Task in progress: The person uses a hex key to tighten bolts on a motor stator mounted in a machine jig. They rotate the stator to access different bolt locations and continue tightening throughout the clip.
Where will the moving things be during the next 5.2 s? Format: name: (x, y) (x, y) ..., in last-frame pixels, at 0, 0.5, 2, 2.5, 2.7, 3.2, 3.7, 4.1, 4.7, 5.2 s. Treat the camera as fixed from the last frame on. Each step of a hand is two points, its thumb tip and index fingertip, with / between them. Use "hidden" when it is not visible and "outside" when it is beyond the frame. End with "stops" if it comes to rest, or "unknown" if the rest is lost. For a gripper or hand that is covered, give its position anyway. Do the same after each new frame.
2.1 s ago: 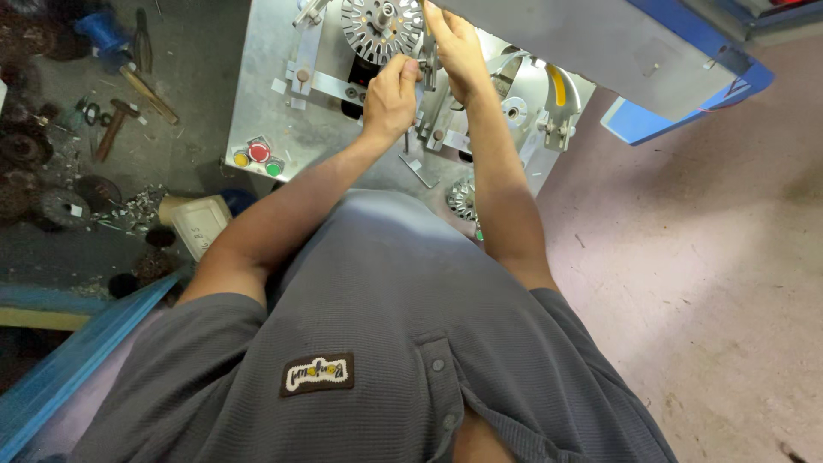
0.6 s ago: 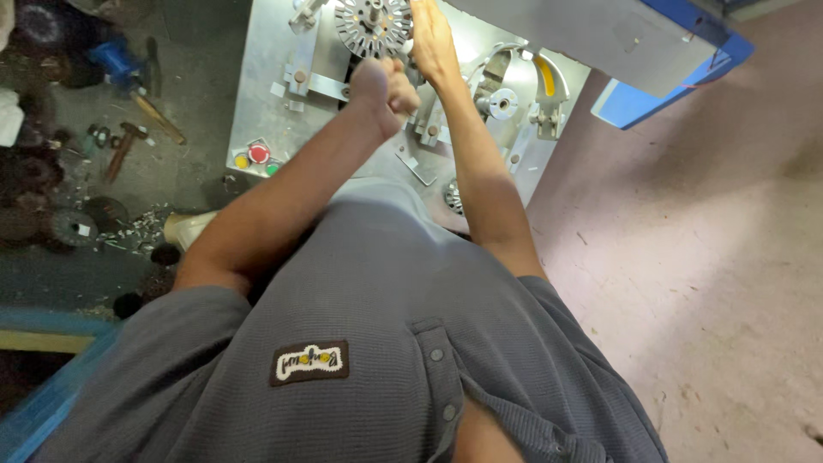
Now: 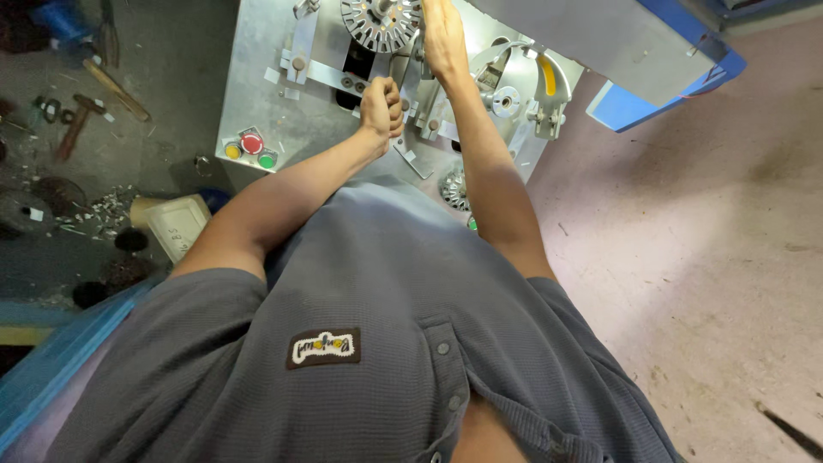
metal hex key: (390, 71) (397, 70) (414, 65) (384, 111) (384, 109) (372, 116) (385, 108) (396, 102) (393, 90) (379, 90)
left hand: (386, 78)/(383, 101) (390, 80)/(388, 104) (409, 49)/(409, 79) (391, 47)/(390, 67) (391, 46)/(407, 51) (398, 53)/(404, 46) (386, 68)/(388, 57) (395, 54)/(402, 60) (396, 33)/(395, 27) (382, 24)/(388, 27)
right hand: outside/(425, 11) outside/(415, 1) outside outside outside outside outside outside outside (405, 8)/outside

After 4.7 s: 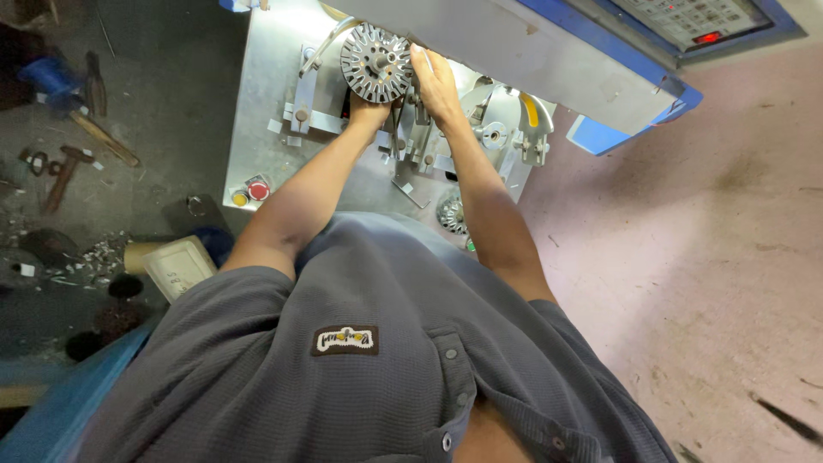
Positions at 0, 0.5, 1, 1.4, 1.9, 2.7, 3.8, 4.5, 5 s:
metal hex key: (392, 131) (379, 132) (373, 130) (371, 130) (365, 127) (353, 120) (344, 106) (344, 98) (351, 83)
left hand: (394, 82)/(392, 76) (380, 74)/(385, 77) (375, 85)/(379, 84) (377, 89)/(380, 88) (374, 92)/(380, 101) (364, 81)/(372, 86) (358, 73)/(362, 82) (361, 69)/(367, 76) (357, 61)/(360, 61)
right hand: (415, 49)/(404, 45) (409, 67)/(417, 46) (371, 140)/(378, 135) (371, 139)/(368, 140) (386, 111)/(362, 137) (370, 111)/(358, 134) (358, 64)/(348, 110) (360, 61)/(353, 103) (362, 69)/(350, 86)

